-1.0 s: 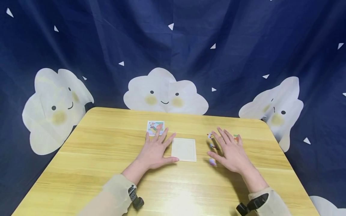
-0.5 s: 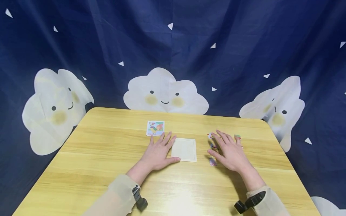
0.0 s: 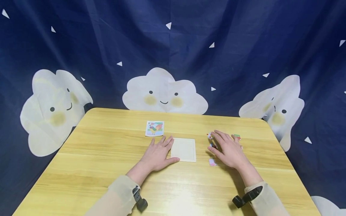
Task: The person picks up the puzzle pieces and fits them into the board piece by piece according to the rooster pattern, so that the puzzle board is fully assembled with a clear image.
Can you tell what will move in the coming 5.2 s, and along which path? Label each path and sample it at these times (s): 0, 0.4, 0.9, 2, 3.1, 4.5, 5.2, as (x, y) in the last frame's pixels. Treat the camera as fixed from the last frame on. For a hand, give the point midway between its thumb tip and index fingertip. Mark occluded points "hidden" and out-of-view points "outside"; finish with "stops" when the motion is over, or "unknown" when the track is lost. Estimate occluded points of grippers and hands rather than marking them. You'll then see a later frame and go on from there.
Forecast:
rooster head puzzle piece: (209, 136) (209, 136) (209, 135) (208, 135) (205, 136) (191, 138) (182, 141)
right hand: (209, 140) (207, 137) (207, 134) (206, 135) (206, 136) (191, 137) (182, 141)

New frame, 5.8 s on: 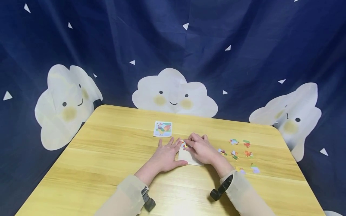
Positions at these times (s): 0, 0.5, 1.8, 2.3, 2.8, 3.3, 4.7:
right hand: (184, 146) (183, 145) (196, 141) (211, 138) (221, 141) (229, 140) (232, 142)

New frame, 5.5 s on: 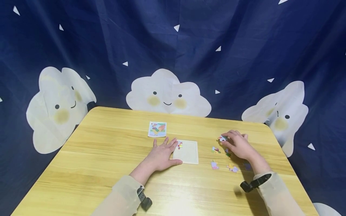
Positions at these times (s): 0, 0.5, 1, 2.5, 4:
light blue and green puzzle piece: (223, 139) (214, 139) (205, 140) (187, 144) (186, 144)
right hand: (221, 139) (212, 139) (202, 142) (184, 145) (183, 145)

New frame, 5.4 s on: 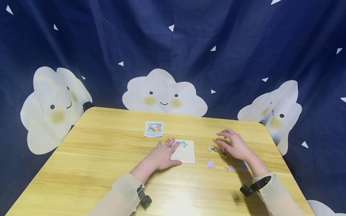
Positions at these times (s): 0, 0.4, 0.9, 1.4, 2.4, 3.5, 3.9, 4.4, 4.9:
green and orange puzzle piece: hidden (236, 139) (236, 139) (237, 140) (234, 141) (209, 141) (203, 141) (195, 143) (190, 144)
right hand: (217, 139) (228, 138) (233, 139) (235, 140) (234, 140) (209, 141) (202, 141) (193, 142) (189, 144)

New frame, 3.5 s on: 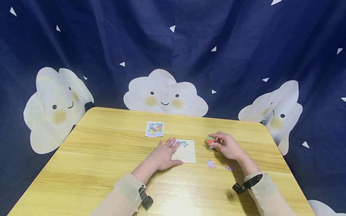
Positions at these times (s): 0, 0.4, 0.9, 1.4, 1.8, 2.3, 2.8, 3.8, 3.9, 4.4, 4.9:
green and orange puzzle piece: (210, 141) (204, 141) (195, 143) (191, 144) stops
right hand: (209, 141) (202, 141) (194, 142) (190, 144) stops

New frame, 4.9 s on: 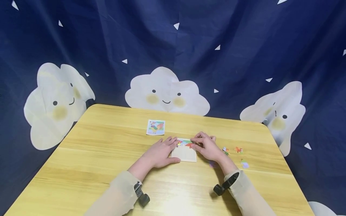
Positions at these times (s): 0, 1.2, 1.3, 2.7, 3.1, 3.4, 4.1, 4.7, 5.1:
blue, yellow and maroon puzzle piece: hidden (214, 148) (214, 148) (212, 149) (204, 149) (199, 149) (188, 149) (181, 148) (178, 149)
right hand: (190, 143) (210, 149) (211, 149) (210, 150) (202, 150) (196, 150) (185, 150) (178, 151) (175, 151)

